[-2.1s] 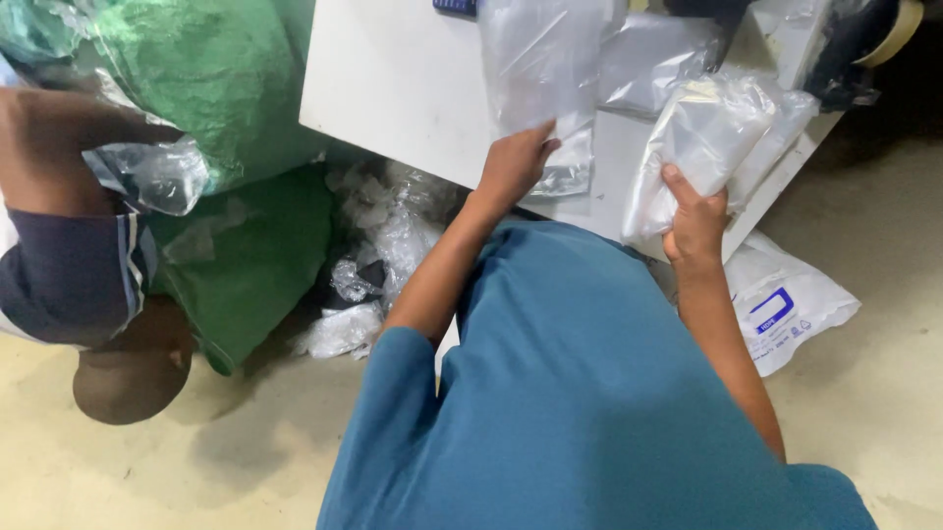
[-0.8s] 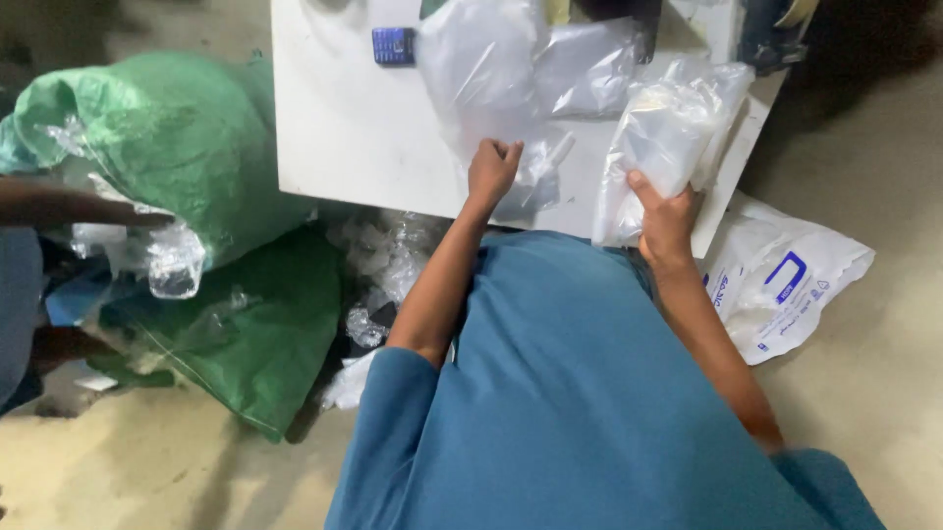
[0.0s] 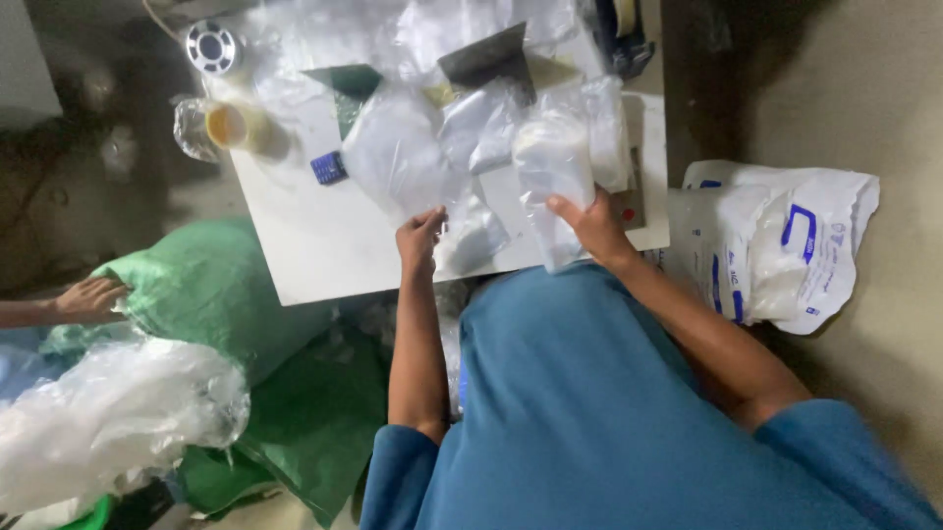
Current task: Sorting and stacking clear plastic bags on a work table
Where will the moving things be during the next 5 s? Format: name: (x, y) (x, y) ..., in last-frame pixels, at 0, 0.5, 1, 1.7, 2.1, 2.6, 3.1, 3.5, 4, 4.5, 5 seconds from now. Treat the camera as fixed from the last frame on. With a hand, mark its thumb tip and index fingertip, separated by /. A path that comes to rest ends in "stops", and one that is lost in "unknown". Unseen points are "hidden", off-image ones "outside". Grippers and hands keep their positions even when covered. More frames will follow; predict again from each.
folded stack of clear plastic bags: (556, 184) (519, 212) (510, 205) (461, 215) (478, 226) (478, 226) (478, 226) (481, 219) (483, 211) (478, 208) (469, 224)
stack of clear plastic bags: (415, 174) (408, 165) (408, 170) (399, 177) (399, 177) (438, 219) (471, 256) (456, 207) (511, 142) (486, 203) (471, 221)
left hand: (444, 208)/(438, 213) (455, 223)/(449, 230) (462, 220)/(471, 226) (490, 217)/(491, 208) (399, 205)/(369, 211) (440, 269)/(444, 259) (458, 270)/(440, 248) (447, 214)/(444, 211) (472, 249)/(473, 239) (477, 239)/(454, 215) (470, 234)/(435, 211)
right hand: (537, 200)/(557, 194) (518, 226)/(526, 218) (523, 215)/(530, 194) (505, 214)/(492, 210) (497, 170)/(497, 160) (455, 224)/(449, 213) (478, 214)/(464, 238) (471, 232)/(478, 191) (520, 168)/(526, 153) (468, 229)/(460, 215) (467, 220)/(481, 203)

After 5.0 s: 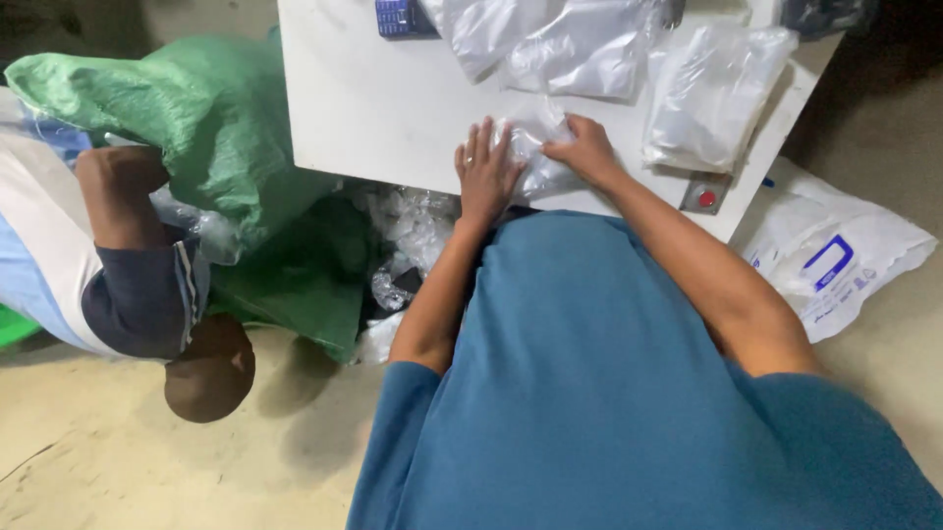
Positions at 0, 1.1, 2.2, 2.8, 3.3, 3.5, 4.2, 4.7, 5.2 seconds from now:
folded stack of clear plastic bags: (533, 156) (731, 122) (594, 137) (591, 142) (532, 137) (589, 116) (554, 148) (533, 164) (526, 158)
stack of clear plastic bags: (536, 153) (728, 118) (590, 138) (589, 143) (532, 138) (589, 117) (554, 149) (532, 165) (526, 158)
single clear plastic bag: hidden outside (500, 134) (488, 153) (515, 143) (553, 129) (514, 141) (524, 162) (526, 158)
left hand: (525, 165)/(497, 124) outside (456, 157)/(457, 160) (447, 168)/(450, 172) (498, 124)/(496, 130) (520, 119)/(523, 125) (581, 125)/(574, 127) (575, 148)/(573, 132) (517, 136)/(518, 112)
right hand: (533, 150)/(554, 134) (796, 140)/(783, 130) (648, 105)/(638, 116) (645, 119)/(629, 124) (612, 112)/(602, 99) (607, 120)/(597, 106) (568, 162)/(587, 145) (571, 113)/(577, 109) (534, 178)/(527, 142)

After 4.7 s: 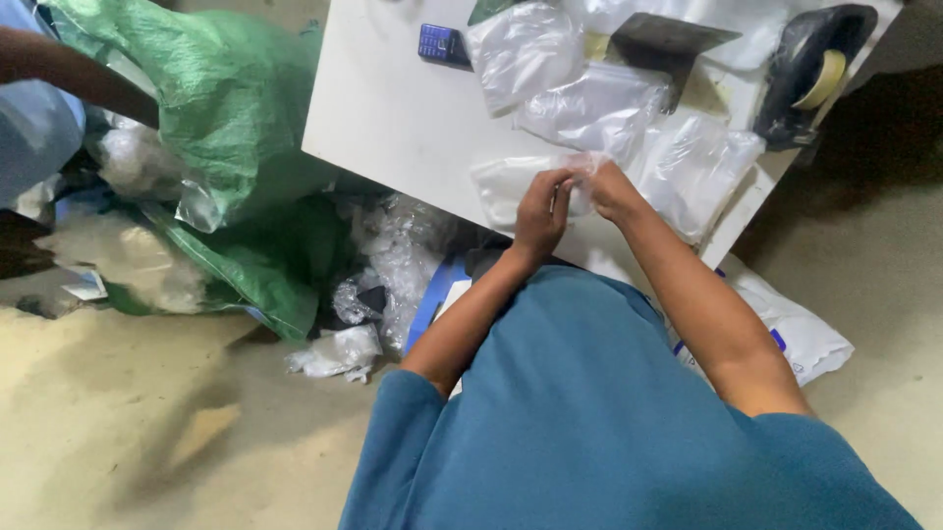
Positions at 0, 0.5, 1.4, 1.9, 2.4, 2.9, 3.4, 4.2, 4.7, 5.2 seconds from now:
folded stack of clear plastic bags: (530, 191) (525, 186) (530, 202) (529, 174) (560, 166) (608, 215) (707, 156) hidden hidden hidden
stack of clear plastic bags: (530, 191) (525, 186) (530, 202) (529, 174) (560, 166) (608, 215) (707, 156) hidden hidden hidden
single clear plastic bag: (523, 188) (525, 186) (530, 202) (529, 174) (560, 166) (608, 215) (707, 156) hidden hidden hidden
pile of wrapped bag packets: (698, 174) (698, 174) (698, 174) (698, 174) (698, 174) (698, 174) (707, 172) (432, 126) (374, 94) (374, 94)
left hand: (573, 182)/(575, 167) (520, 166)/(525, 144) (522, 188)/(515, 167) (522, 172)/(514, 171) (562, 184)/(562, 181) (618, 193)/(613, 183) (746, 150)/(676, 156) (445, 130)/(404, 117) (375, 60)/(312, 45) outside
right hand: (571, 157)/(576, 156) (528, 205)/(529, 172) (533, 181)/(541, 170) (777, 104)/(787, 109) (792, 143)/(788, 164) (632, 190)/(654, 197) (711, 150)/(737, 152) (438, 127)/(466, 97) (486, 73)/(499, 60) (732, 2)/(730, 18)

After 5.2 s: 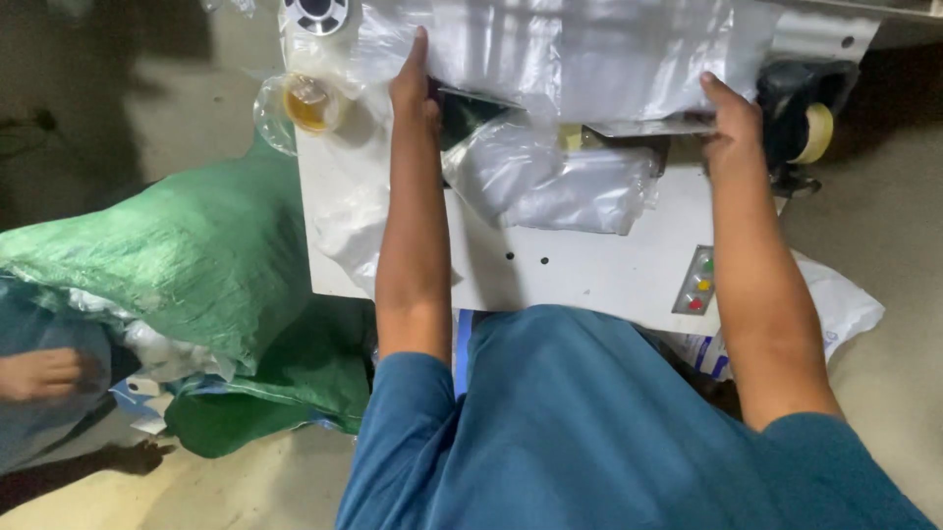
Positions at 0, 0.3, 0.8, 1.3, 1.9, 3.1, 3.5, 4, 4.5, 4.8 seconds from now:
stack of clear plastic bags: (656, 62) (757, 77) (781, 240) (670, 400) (654, 356) (748, 340) (767, 356) (732, 368) (655, 362) (662, 398)
stack of clear plastic bags: (449, 47) (343, 104) (576, 262) (613, 340) (613, 340) (613, 340) (608, 320) (588, 297) (566, 310) (564, 318)
left hand: (423, 24)/(435, 48) (377, 92)/(352, 88) (549, 242)/(536, 220) (621, 389)/(615, 385) (599, 315)/(574, 300) (579, 281)/(571, 287) (591, 281)/(578, 282) (579, 272)/(571, 267) (592, 282)/(604, 287) (605, 288)/(617, 287)
right hand: (704, 72)/(704, 79) (795, 103)/(846, 88) (803, 228)/(840, 180) (690, 367)/(688, 331) (655, 316)/(656, 297) (711, 312)/(727, 287) (707, 308)/(732, 292) (687, 316)/(710, 288) (641, 308)/(652, 273) (660, 317)/(671, 286)

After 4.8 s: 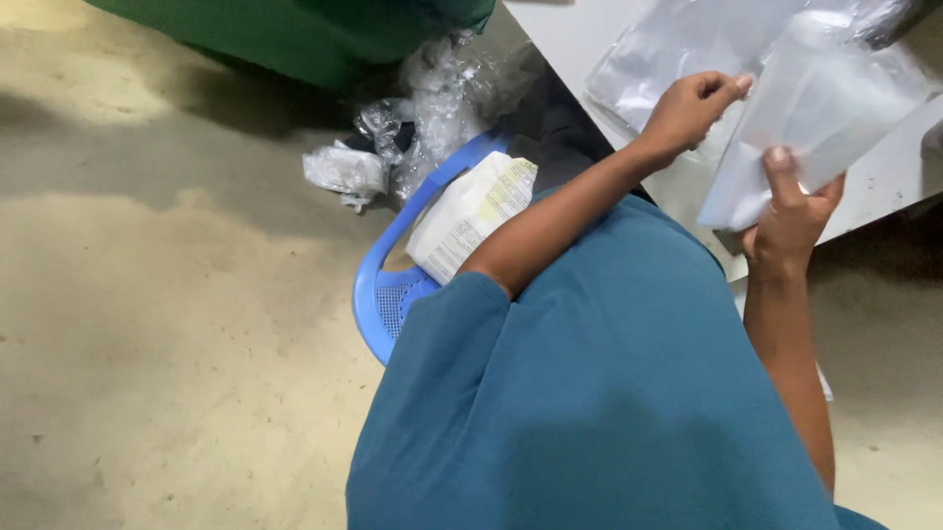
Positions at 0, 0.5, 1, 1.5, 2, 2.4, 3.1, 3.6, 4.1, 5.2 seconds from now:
stack of clear plastic bags: (803, 121) (817, 116) (819, 112) (819, 112) (819, 112) (819, 112) (775, 187) (773, 141) (723, 107) outside
stack of clear plastic bags: (685, 62) (701, 28) outside (718, 5) (679, 166) (698, 145) (868, 159) (698, 138) (669, 125) (858, 133)
left hand: (746, 74)/(741, 103) (772, 128)/(781, 117) (706, 18)/outside (683, 89)/(677, 57) (675, 128)/(660, 106) (689, 103)/(665, 59) (662, 149)/(671, 150) (652, 144)/(687, 110) (625, 171)/(668, 115) outside
right hand: (770, 149)/(811, 125) (763, 170)/(761, 140) (755, 173)/(770, 151) (810, 58)/(761, 49) (683, 185)/(664, 173) (719, 129)/(727, 153) (850, 166)/(870, 169) (727, 137)/(770, 114) (675, 115)/(711, 148) (852, 157)/(861, 168)

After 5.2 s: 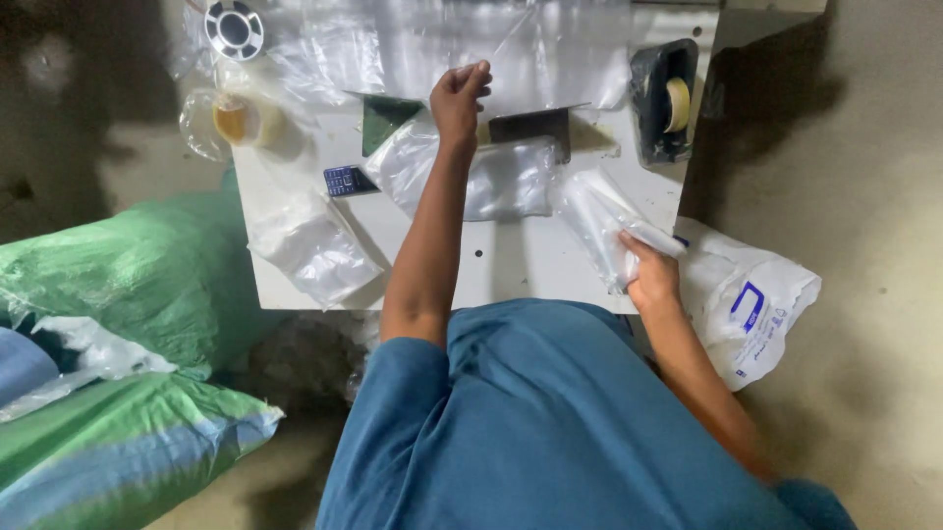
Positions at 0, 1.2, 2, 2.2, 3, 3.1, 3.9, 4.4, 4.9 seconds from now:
stack of clear plastic bags: (607, 224) (513, 292) (550, 337) (583, 323) (609, 356) (591, 350) (517, 341) (484, 320) (490, 328)
stack of clear plastic bags: (607, 224) (532, 253) (517, 272) (541, 257) (560, 282) (546, 274) (513, 270) (503, 281) (510, 293)
single clear plastic bag: (498, 47) (468, 268) (499, 277) (523, 255) (520, 260) (516, 259) (510, 268) (503, 281) (510, 293)
left hand: (482, 66)/(477, 80) (443, 292)/(438, 297) (473, 238)/(473, 243) (501, 240)/(502, 242) (543, 267)/(538, 264) (556, 273)/(550, 271) (588, 285)/(585, 282) (521, 268)/(517, 247) (509, 265)/(505, 248)
right hand: (619, 233)/(633, 223) (548, 250)/(547, 240) (540, 272)/(544, 255) (565, 265)/(577, 250) (545, 279)/(547, 258) (548, 272)/(553, 257) (588, 268)/(581, 264) (522, 246)/(519, 229) (512, 277)/(509, 227)

